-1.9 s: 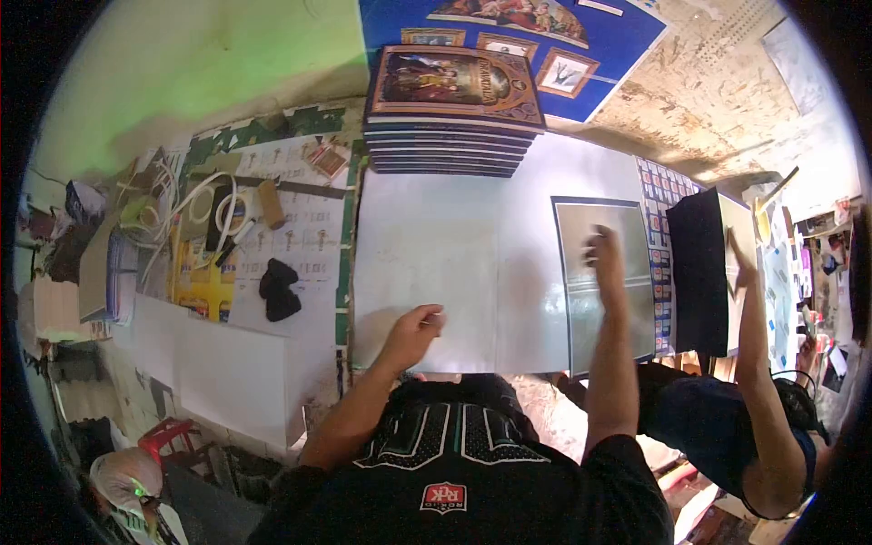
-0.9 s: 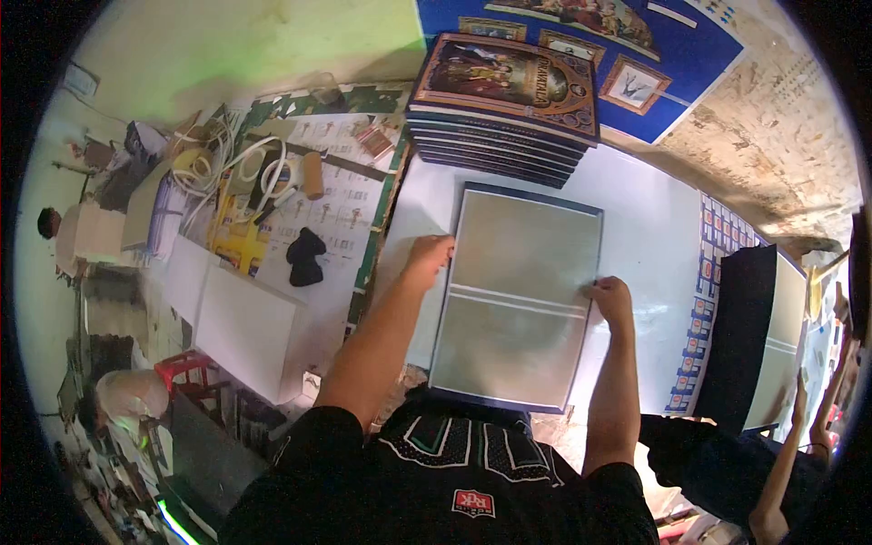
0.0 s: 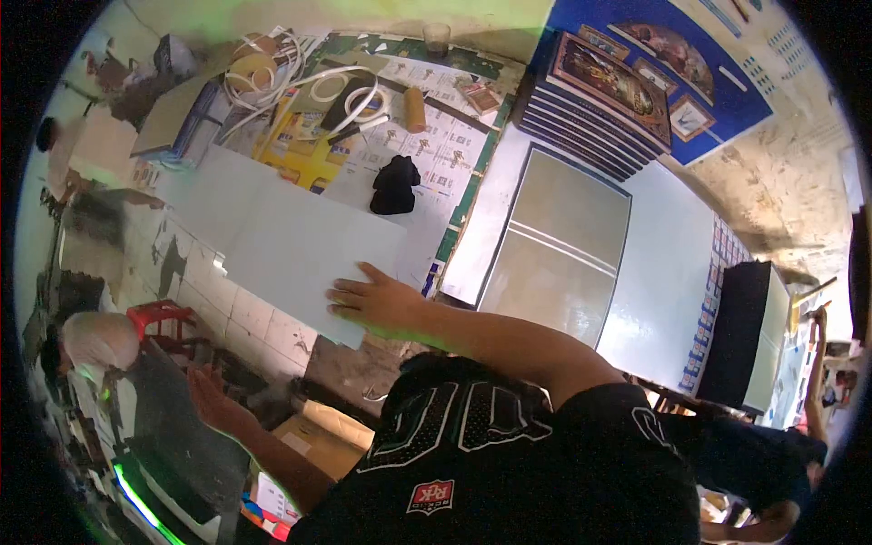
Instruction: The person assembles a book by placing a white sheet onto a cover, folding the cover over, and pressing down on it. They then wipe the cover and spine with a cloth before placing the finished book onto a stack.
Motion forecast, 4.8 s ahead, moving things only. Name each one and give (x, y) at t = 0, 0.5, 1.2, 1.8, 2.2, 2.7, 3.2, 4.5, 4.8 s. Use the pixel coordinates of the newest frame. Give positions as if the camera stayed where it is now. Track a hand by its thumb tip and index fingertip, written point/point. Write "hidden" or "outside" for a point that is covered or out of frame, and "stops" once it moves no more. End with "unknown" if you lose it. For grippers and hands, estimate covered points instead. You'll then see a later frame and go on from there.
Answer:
white block of pages: (311, 266) (457, 312) (547, 310) (548, 298) (548, 297) (546, 303) (545, 301) (535, 287) (537, 284)
left hand: (196, 372)/(192, 356) (325, 301)/(318, 282) (500, 259)/(489, 259) (496, 255)/(489, 252) (498, 256)/(493, 250) (502, 258)/(492, 253) (501, 257)/(490, 252) (500, 246)/(487, 233) (498, 246)/(488, 232)
right hand: (360, 317)/(330, 304) (566, 309)/(571, 293) (615, 310)/(614, 306) (613, 302)/(611, 299) (612, 304)/(611, 301) (617, 300)/(615, 299) (618, 297)/(619, 297) (617, 298)/(618, 294) (614, 298)/(618, 290)

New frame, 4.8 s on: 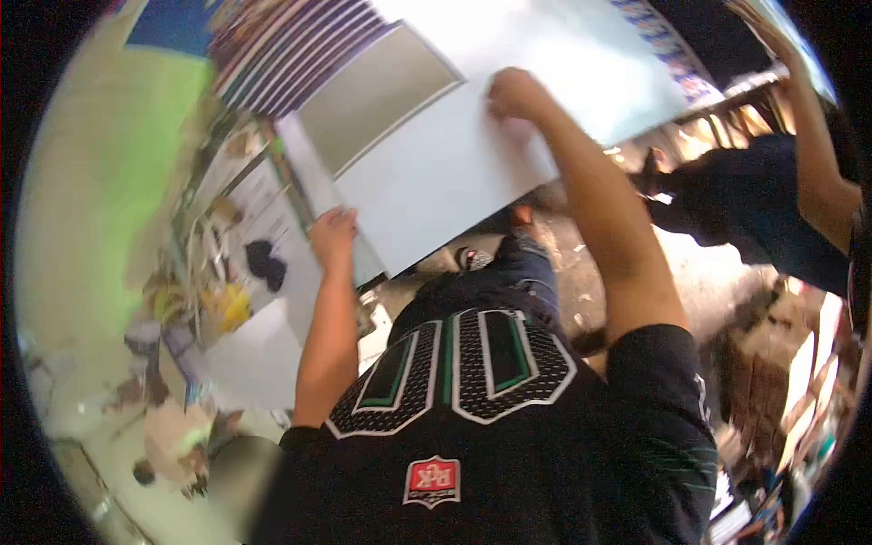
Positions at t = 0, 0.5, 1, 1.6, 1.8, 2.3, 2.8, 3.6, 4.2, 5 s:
dark blue illustrated hardcover book cover with tan inside: (394, 123) (394, 123) (394, 123) (408, 149) (418, 132) (436, 95) (452, 106) (413, 95) (406, 174) (403, 177)
white block of pages: (436, 177) (432, 181) (443, 196) (460, 222) (445, 218) (420, 172) (420, 172) (420, 172) (404, 206) hidden
left hand: (352, 207)/(341, 206) (352, 208)/(341, 209) (350, 217)/(338, 217) (430, 267)/(432, 270) (400, 260)/(404, 264) (399, 164)/(363, 159) (437, 129)/(404, 111) (407, 147)/(366, 134) (380, 231)/(372, 214) (361, 225)/(361, 219)
right hand: (499, 106)/(497, 94) (493, 103)/(495, 96) (483, 108)/(491, 100) (371, 55)/(376, 43) (434, 21)/(435, 15) outside/(471, 17) (476, 4)/(459, 42) (389, 62)/(396, 71) (374, 223)/(356, 172) (375, 211)/(362, 172)

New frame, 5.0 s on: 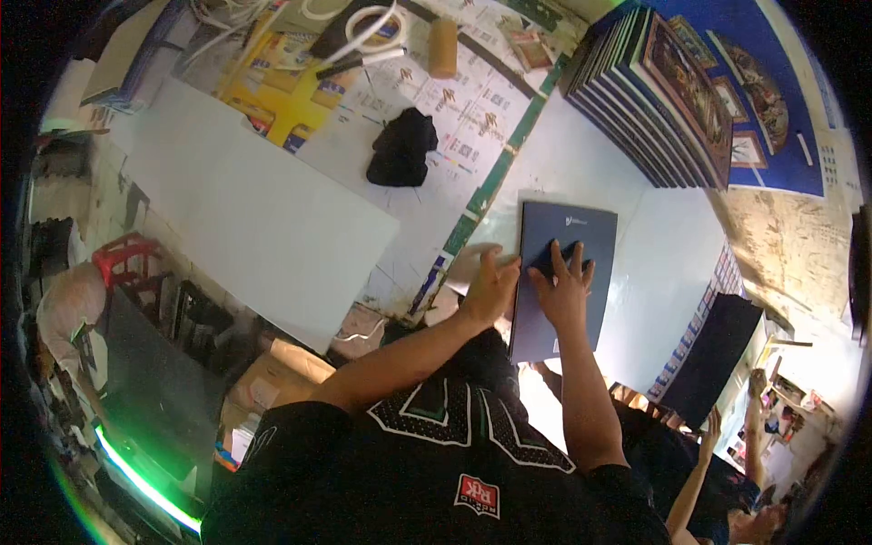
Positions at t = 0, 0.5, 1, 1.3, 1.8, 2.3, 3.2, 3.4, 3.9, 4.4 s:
dark blue illustrated hardcover book cover with tan inside: (563, 282) (563, 287) (624, 318) (623, 296) (650, 278) (628, 273) (610, 251) (628, 260) (669, 320) (640, 288)
left hand: (511, 265)/(502, 246) (520, 338)/(517, 335) (546, 279)/(539, 259) (550, 257)/(551, 243) (635, 200)/(620, 192) (626, 176)/(615, 169) (560, 235)/(547, 228) (583, 230)/(573, 215) (716, 290)/(723, 245) (546, 142)/(506, 100)
right hand: (527, 270)/(554, 238) (532, 271)/(557, 245) (671, 338)/(696, 309) (673, 343)/(701, 306) (668, 303)/(668, 284) (653, 296)/(649, 272) (660, 271)/(658, 250) (678, 299)/(682, 271) (681, 323)/(685, 298) (677, 326)/(683, 302)

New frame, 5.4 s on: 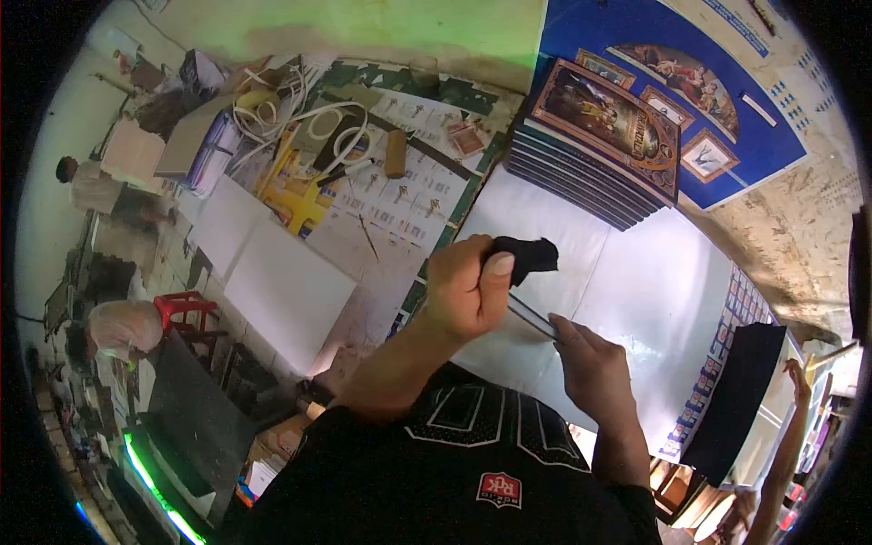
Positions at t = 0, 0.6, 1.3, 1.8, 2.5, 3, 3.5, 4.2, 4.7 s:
dark blue illustrated hardcover book cover with tan inside: (529, 317) (502, 324) (505, 319) (549, 337) (634, 130) (611, 129) (614, 117) stops
black cloth: (523, 256) (387, 272) (438, 235) (463, 286) (380, 245) stops
left hand: (505, 253)/(501, 251) (325, 257)/(406, 287) (386, 210)/(428, 198) (533, 319)/(522, 314) (402, 212)/(366, 186) (530, 166)/(494, 110) (546, 134)/(527, 99) (505, 57)/(496, 75) (418, 337)/(398, 303)
right hand: (565, 346)/(553, 317) (561, 358)/(553, 341) (576, 350)/(571, 333) (555, 338)/(560, 312) (663, 85)/(649, 58) (673, 180)/(693, 148) (658, 201)/(680, 180) (714, 171)/(685, 160) (612, 328)/(605, 334)

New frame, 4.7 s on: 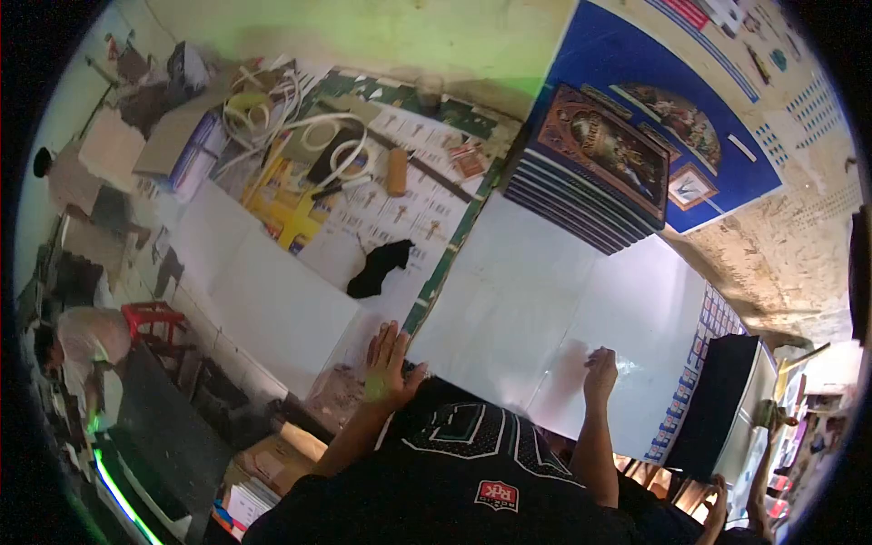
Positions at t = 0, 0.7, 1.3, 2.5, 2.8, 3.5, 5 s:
dark blue hardcover book cover with tan inside: hidden hidden hidden (670, 398) (670, 398) (670, 398) (547, 343)
left hand: (423, 359)/(404, 325) (391, 374)/(391, 343) (414, 388)/(406, 352) (410, 393)/(406, 347) (407, 395)/(404, 349) (490, 377)/(492, 360) (520, 291)/(509, 276)
right hand: (602, 345)/(595, 351) (446, 347)/(460, 309) (445, 354)/(470, 316) (473, 367)/(492, 342) (492, 386)/(496, 385) (638, 390)/(633, 387) (607, 346)/(601, 365)

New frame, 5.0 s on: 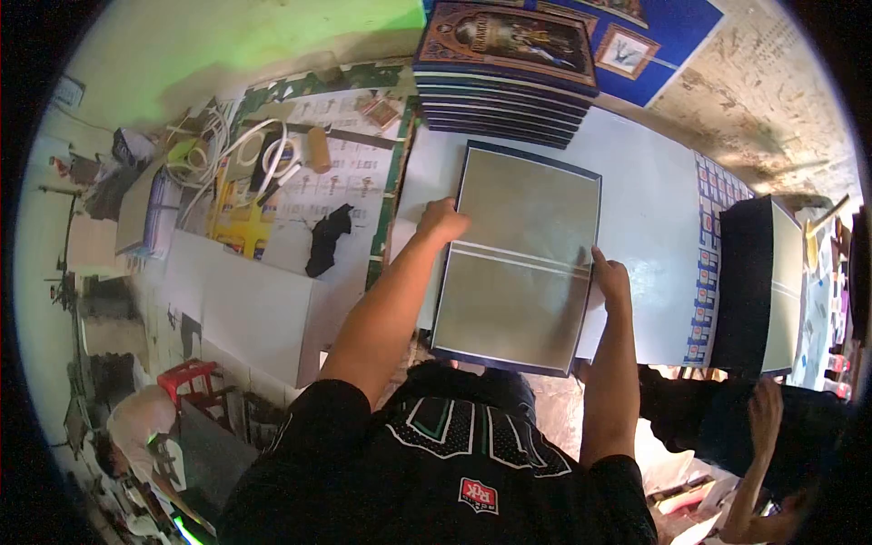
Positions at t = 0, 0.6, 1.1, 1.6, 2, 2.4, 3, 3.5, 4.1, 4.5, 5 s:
dark blue hardcover book cover with tan inside: (520, 259) (505, 243) stops
white block of pages: (255, 316) (255, 316) (307, 356) (501, 322) (508, 308) (504, 308) (504, 298) (500, 304) (501, 303) (498, 303) (493, 303)
left hand: (473, 214)/(461, 204) (250, 370)/(230, 358) (224, 386)/(220, 372) (421, 283)/(416, 280) (435, 273)/(428, 271) (432, 272)/(425, 270) (431, 268)/(425, 265) (429, 278)/(417, 269) (431, 271)/(410, 261) (429, 270)/(408, 263) (430, 270)/(406, 256)
right hand: (594, 244)/(598, 268) (335, 331)/(313, 306) (341, 378)/(327, 362) (570, 306)/(581, 296) (578, 291)/(583, 286) (580, 283)/(581, 282) (574, 282)/(578, 282) (579, 286)/(580, 282) (579, 287)/(579, 284) (580, 283)/(581, 280) (581, 286)/(595, 282)

